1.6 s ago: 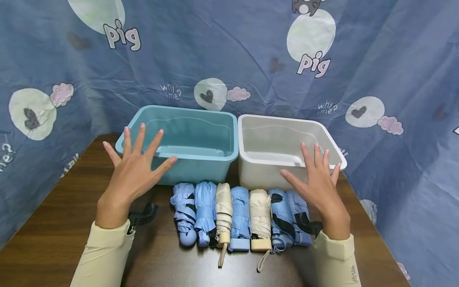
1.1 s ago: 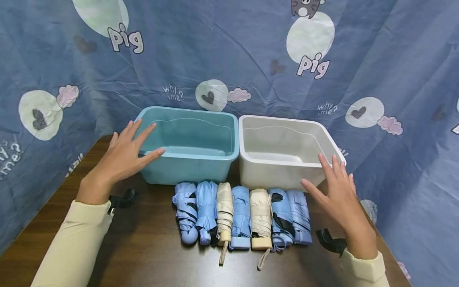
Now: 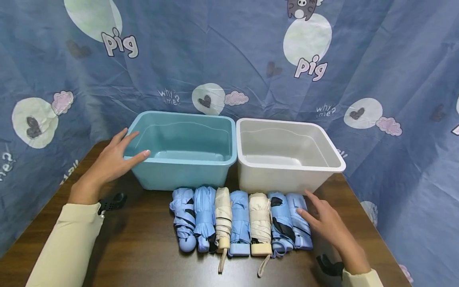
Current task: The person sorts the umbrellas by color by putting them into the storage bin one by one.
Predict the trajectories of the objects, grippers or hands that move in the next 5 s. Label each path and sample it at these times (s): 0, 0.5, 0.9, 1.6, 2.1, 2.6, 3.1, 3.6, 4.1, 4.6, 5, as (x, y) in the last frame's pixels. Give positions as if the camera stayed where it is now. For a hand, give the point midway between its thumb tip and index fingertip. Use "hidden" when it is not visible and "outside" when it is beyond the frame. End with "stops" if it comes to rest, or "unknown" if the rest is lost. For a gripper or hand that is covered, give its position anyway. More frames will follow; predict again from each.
periwinkle folded umbrella: (300, 221) (300, 221) (299, 221) (299, 222) (305, 222) (308, 218) (292, 197) (259, 160) (217, 136) (185, 126) (164, 127)
right hand: (294, 199) (284, 208) (284, 208) (285, 209) (293, 208) (297, 203) (283, 179) (251, 141) (210, 119) (177, 109) (160, 110)

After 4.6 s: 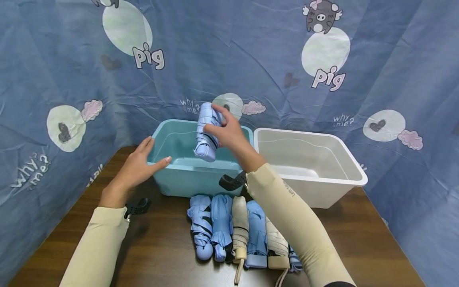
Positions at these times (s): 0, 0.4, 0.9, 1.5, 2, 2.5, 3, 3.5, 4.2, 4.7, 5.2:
periwinkle folded umbrella: (209, 132) (188, 132) (180, 138) (180, 151) (181, 154) (179, 159) stops
right hand: (201, 116) (184, 117) (176, 123) (173, 139) (173, 147) (176, 149) (174, 140) (198, 134) (263, 158) (283, 179) (291, 202)

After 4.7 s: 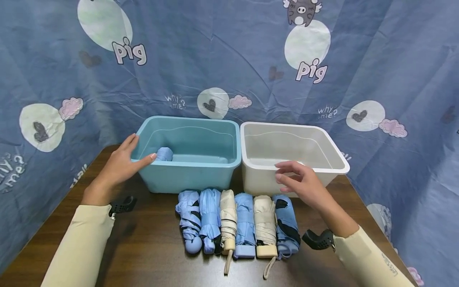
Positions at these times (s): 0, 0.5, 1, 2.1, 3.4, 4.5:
blue and black folded umbrella: (287, 226) (287, 226) (287, 226) (286, 225) (288, 224) (279, 211)
right hand: (268, 171) (277, 194) (278, 204) (275, 209) (279, 207) (273, 195)

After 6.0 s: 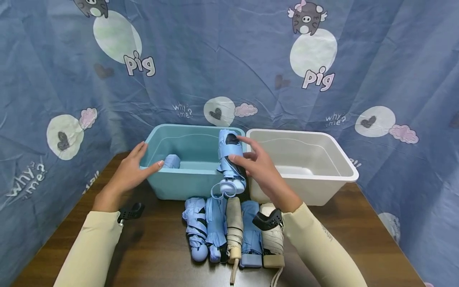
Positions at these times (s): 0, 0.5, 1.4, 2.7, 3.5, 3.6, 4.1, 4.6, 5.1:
blue and black folded umbrella: (232, 161) (213, 150) (191, 146) (190, 155) (190, 156) (191, 157) (185, 164) stops
right hand: (227, 146) (209, 135) (189, 133) (186, 145) (186, 148) (186, 149) (185, 149) (185, 148) (185, 141)

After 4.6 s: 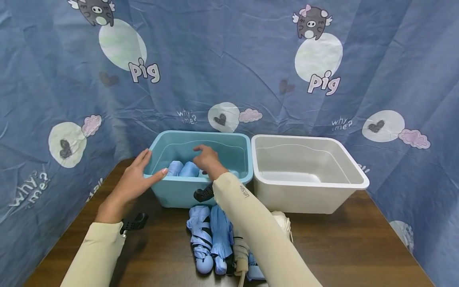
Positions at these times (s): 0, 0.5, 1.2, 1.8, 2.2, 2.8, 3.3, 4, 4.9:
cream umbrella with wide handle: (283, 226) (283, 226) (283, 226) (283, 226) (283, 226) (283, 226) (283, 226) (283, 226) (278, 241)
right hand: (189, 154) (189, 147) (204, 148) (244, 155) (266, 177) (281, 201) (285, 214) (274, 220) (267, 221)

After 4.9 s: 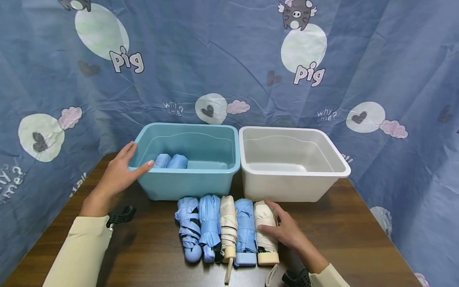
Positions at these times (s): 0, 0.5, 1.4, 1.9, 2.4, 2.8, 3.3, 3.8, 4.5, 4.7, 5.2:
cream umbrella with wide handle: (266, 231) (267, 232) (283, 232) (293, 230) (297, 221) (296, 203) (290, 169) (278, 144) (265, 137) (263, 139) (263, 147)
right hand: (255, 212) (256, 212) (271, 209) (278, 206) (284, 196) (285, 180) (282, 150) (270, 130) (258, 126) (256, 128) (254, 138)

